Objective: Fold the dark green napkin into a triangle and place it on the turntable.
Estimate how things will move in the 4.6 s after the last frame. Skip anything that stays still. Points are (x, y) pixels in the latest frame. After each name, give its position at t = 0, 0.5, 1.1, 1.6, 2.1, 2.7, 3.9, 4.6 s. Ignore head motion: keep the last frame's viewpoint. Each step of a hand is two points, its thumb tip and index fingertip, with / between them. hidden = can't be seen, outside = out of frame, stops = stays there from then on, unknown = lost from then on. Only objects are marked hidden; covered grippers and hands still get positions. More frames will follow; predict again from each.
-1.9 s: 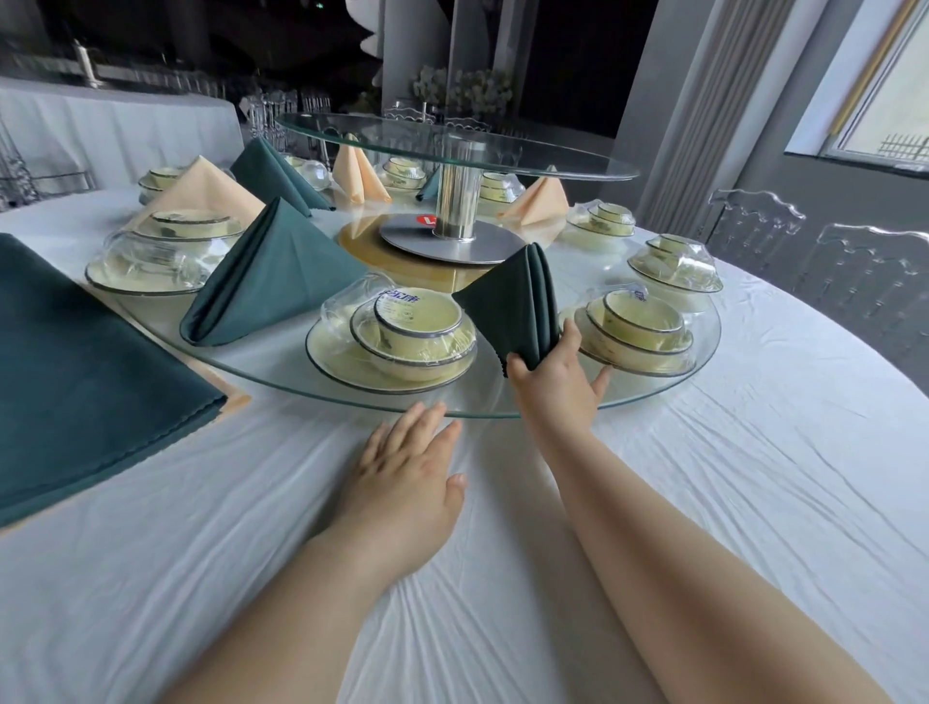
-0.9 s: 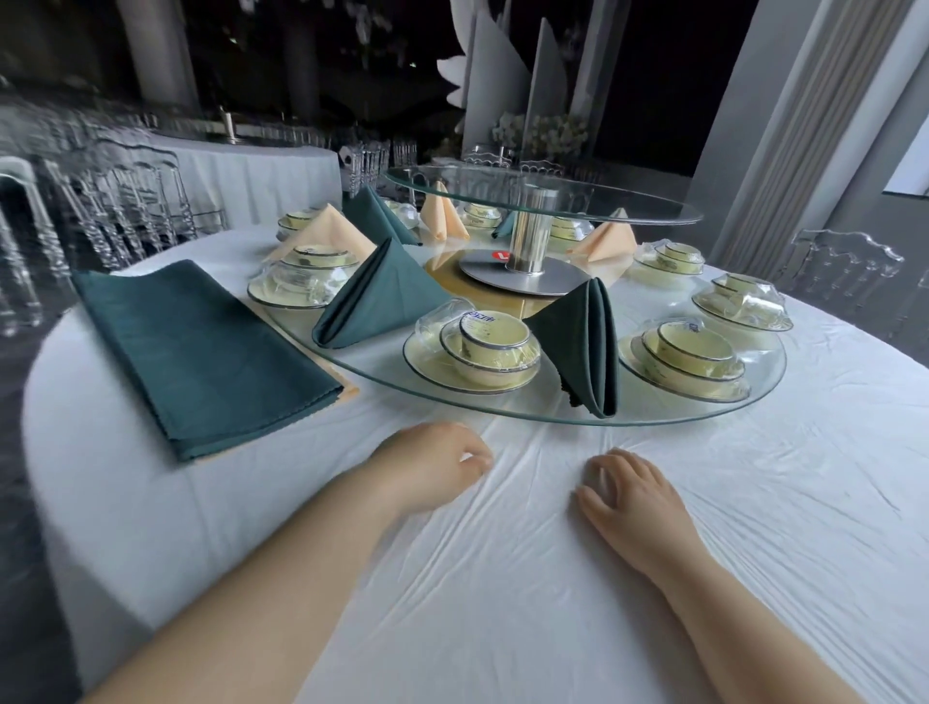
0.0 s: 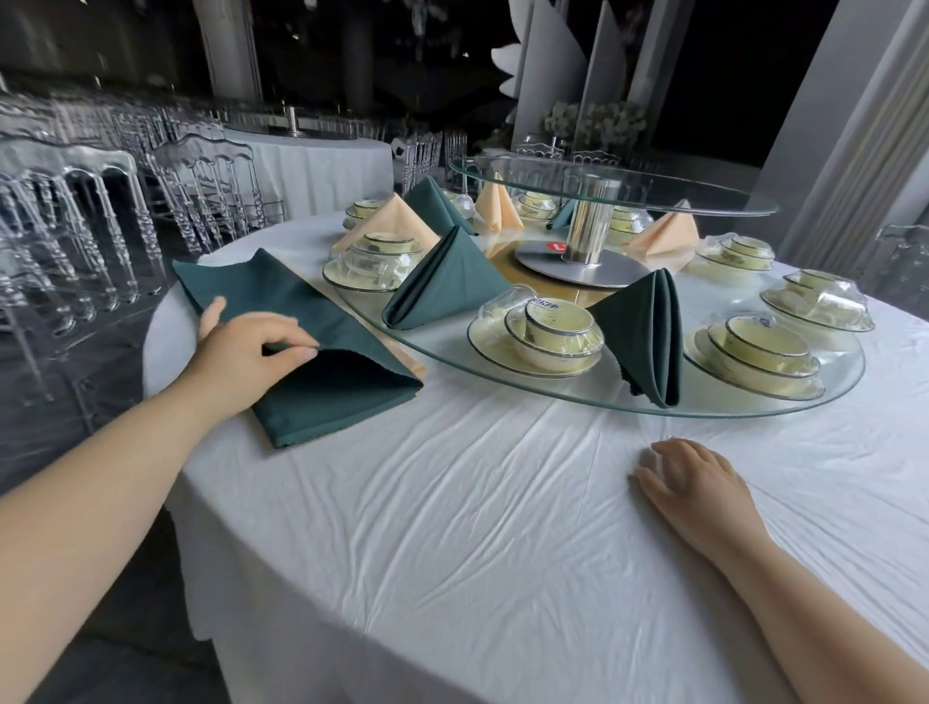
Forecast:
dark green napkin: (302, 353) (338, 453) (505, 465) (630, 367) outside (671, 489) (607, 520) (585, 503)
left hand: (310, 342)/(316, 343) (576, 256)/(565, 257) (777, 238)/(757, 250) outside unknown
right hand: (632, 463)/(645, 437) (394, 405)/(445, 358) (618, 459)/(618, 444) outside unknown

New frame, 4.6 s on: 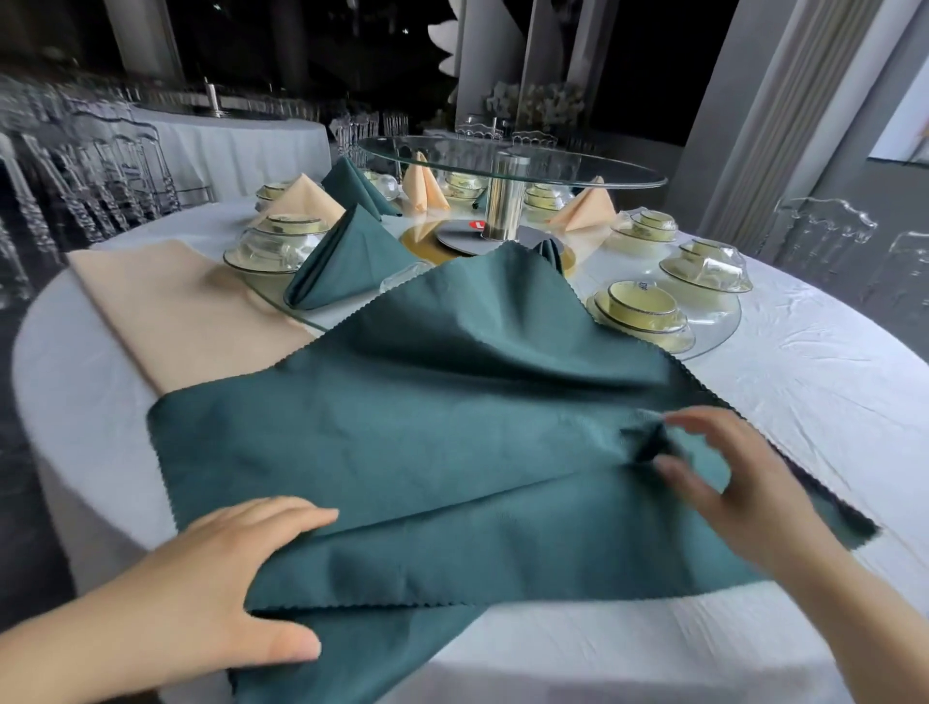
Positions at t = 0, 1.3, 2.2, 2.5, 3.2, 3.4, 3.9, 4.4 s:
dark green napkin: (464, 457) (520, 482) (514, 410) (505, 421) (514, 427) (511, 421) (518, 409) (516, 414)
left hand: outside/(360, 529) (529, 315)/(506, 319) (539, 450)/(530, 438) (489, 486)/(486, 497) (488, 516)/(507, 432) (529, 499)/(513, 428) (499, 433)/(506, 391) (408, 471)/(407, 483)
right hand: (641, 449)/(643, 417) (666, 507)/(694, 526) (654, 412)/(654, 413) (812, 533)/(829, 509) (801, 501)/(819, 531) (740, 506)/(771, 517) (737, 454)/(746, 461) (612, 532)/(606, 515)

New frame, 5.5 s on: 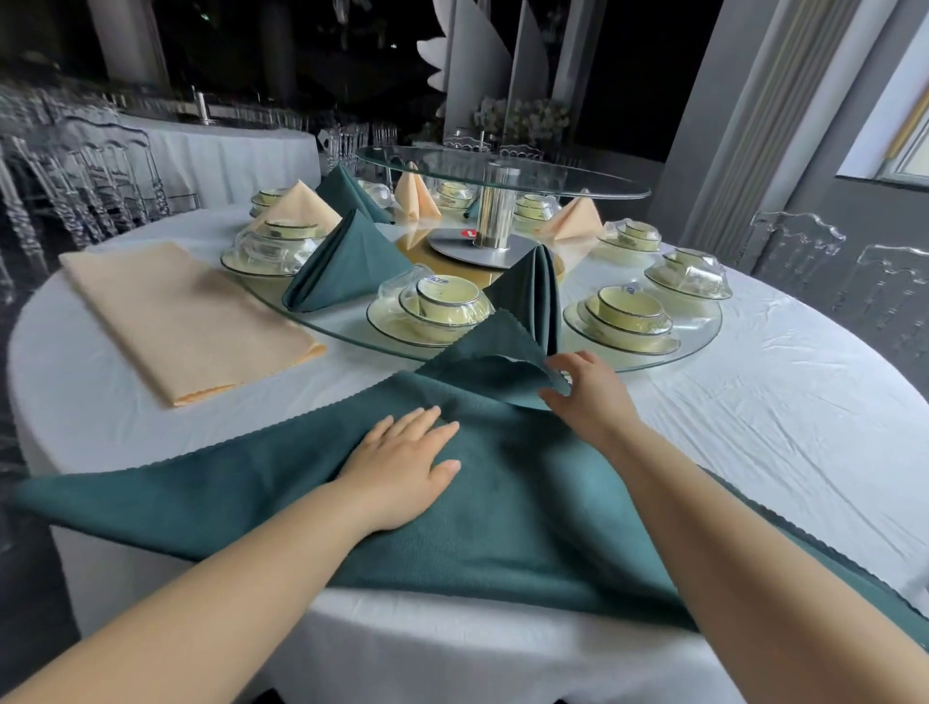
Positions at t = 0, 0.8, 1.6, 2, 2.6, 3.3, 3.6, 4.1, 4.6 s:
dark green napkin: (479, 494) (463, 494) (509, 485) (512, 484) (508, 489) (489, 500) (484, 498) (453, 491) (433, 477)
left hand: (458, 451)/(461, 408) (468, 450)/(467, 403) (493, 484)/(504, 436) (502, 483)/(505, 434) (503, 565)/(473, 578) (504, 450)/(517, 436) (514, 384)/(534, 346) (530, 523)/(541, 466) (520, 539)/(530, 456)
right hand: (540, 383)/(543, 355) (515, 316)/(517, 313) (582, 547)/(562, 522) (820, 534)/(796, 506) outside/(887, 576) (737, 384)/(736, 383) (663, 377)/(654, 376) (562, 344)/(571, 346) (518, 340)/(538, 350)

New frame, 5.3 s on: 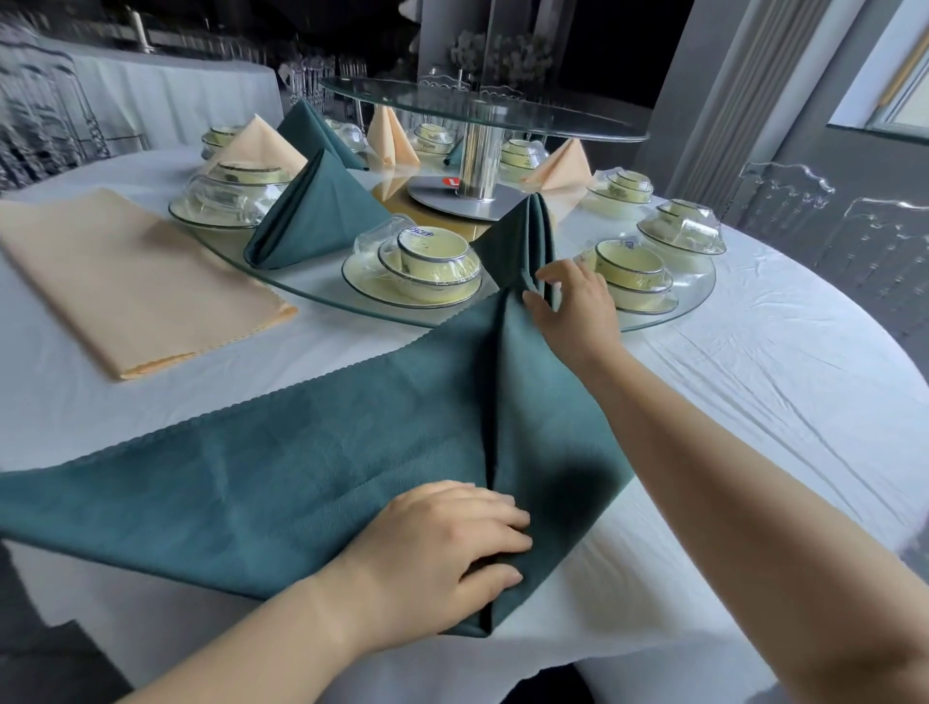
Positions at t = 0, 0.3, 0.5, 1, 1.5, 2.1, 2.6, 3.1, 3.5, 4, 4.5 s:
dark green napkin: (421, 450) (432, 451) (429, 450) (416, 469) (420, 472) (423, 508) (471, 470) (505, 451) (508, 454) (517, 450) (512, 447)
left hand: (522, 572)/(531, 561) (524, 585)/(528, 568) (523, 584)/(526, 567) (447, 570)/(460, 552) (48, 561)/(152, 474) outside/(6, 502) (434, 347)/(449, 343) (484, 328)/(495, 284) (493, 316)/(503, 277) (537, 548)/(534, 441) (525, 503)/(499, 422)
right hand: (531, 288)/(540, 271) (519, 475)/(511, 455) (567, 415)/(567, 393) (545, 585)/(532, 572) (491, 614)/(482, 588) (522, 663)/(503, 653) (563, 433)/(550, 420) (573, 421)/(549, 410) (571, 426)/(550, 412) (574, 425)/(552, 410) (496, 467)/(477, 428)

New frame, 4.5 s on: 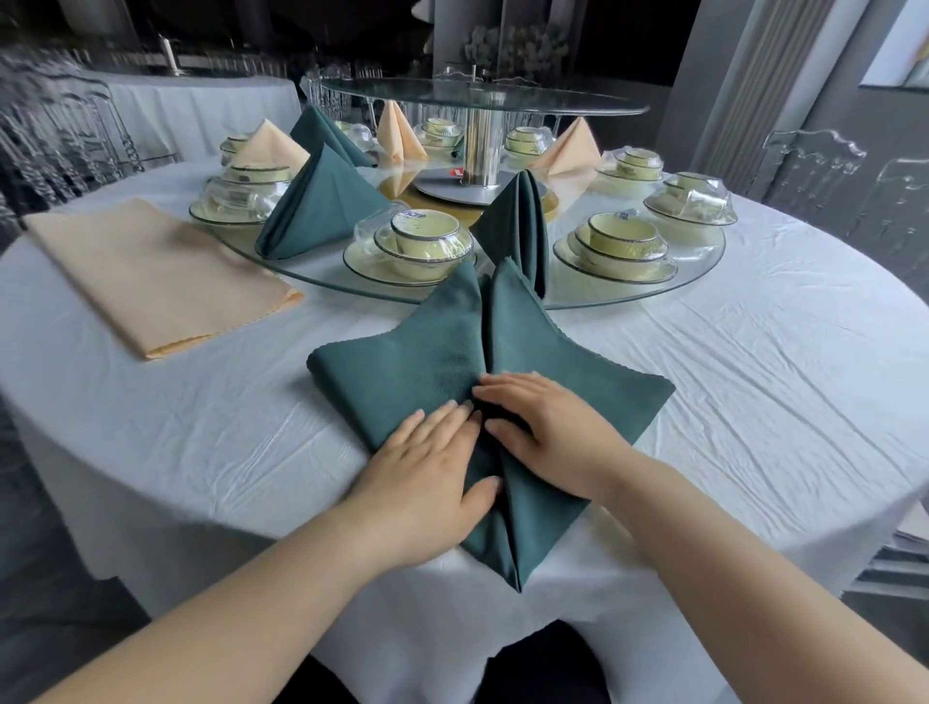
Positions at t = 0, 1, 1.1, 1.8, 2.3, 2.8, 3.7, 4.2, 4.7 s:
dark green napkin: (493, 406) (489, 407) (489, 408) (493, 408) (495, 402) (500, 385) (505, 463) (499, 436) (497, 433)
left hand: (503, 456)/(483, 386) (518, 514)/(470, 423) (514, 518)/(478, 463) (501, 555)/(519, 520) (457, 511)/(496, 475) (493, 382)/(498, 397) (507, 339)/(515, 340) (479, 332)/(488, 336) (349, 410)/(358, 386)
right hand: (477, 424)/(465, 393) (474, 432)/(467, 385) (479, 429)/(480, 364) (578, 411)/(566, 383) (579, 513)/(556, 454) (569, 395)/(538, 407) (543, 348)/(531, 348) (516, 329)/(516, 329) (621, 384)/(611, 366)

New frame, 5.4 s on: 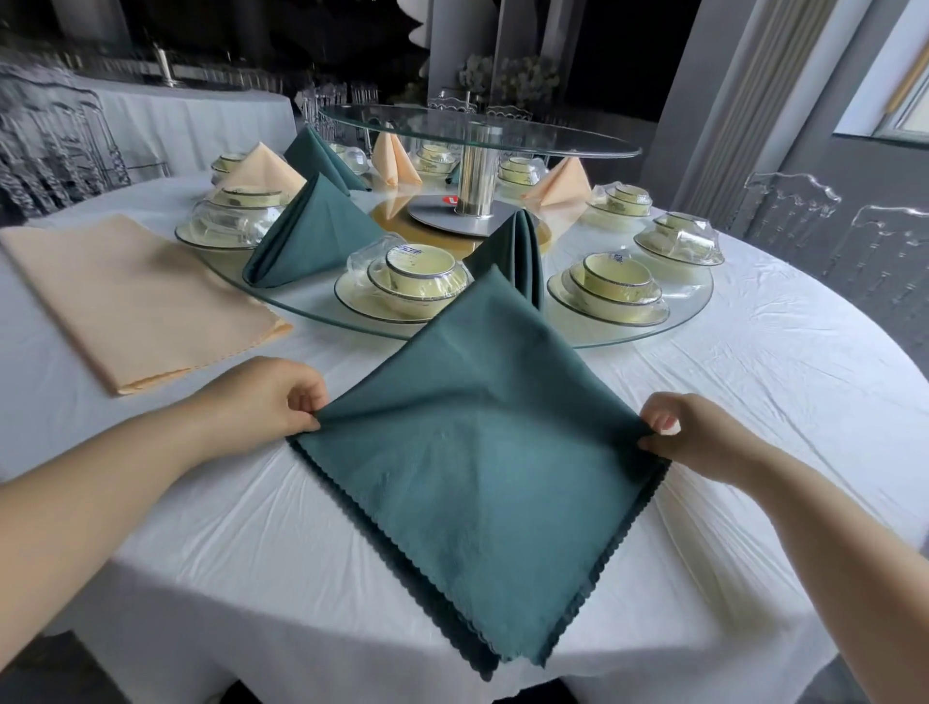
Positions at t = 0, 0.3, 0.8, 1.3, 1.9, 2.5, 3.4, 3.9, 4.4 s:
dark green napkin: (483, 457) (490, 512) (498, 515) (498, 519) (492, 516) (482, 515) (494, 425) (426, 446) (422, 458)
left hand: (314, 425)/(320, 417) (303, 424)/(325, 410) (502, 429)/(489, 376) (506, 498)/(485, 427) (496, 492)/(457, 413) (323, 449)/(280, 395) (354, 364)/(353, 359) (265, 477)/(301, 454) (325, 484)/(329, 413)
right hand: (636, 442)/(641, 433) (665, 452)/(648, 451) (590, 417)/(579, 379) (521, 472)/(524, 416) (486, 463)/(465, 414) (477, 472)/(464, 418) (566, 366)/(563, 357) (533, 501)/(524, 480) (408, 455)/(406, 440)

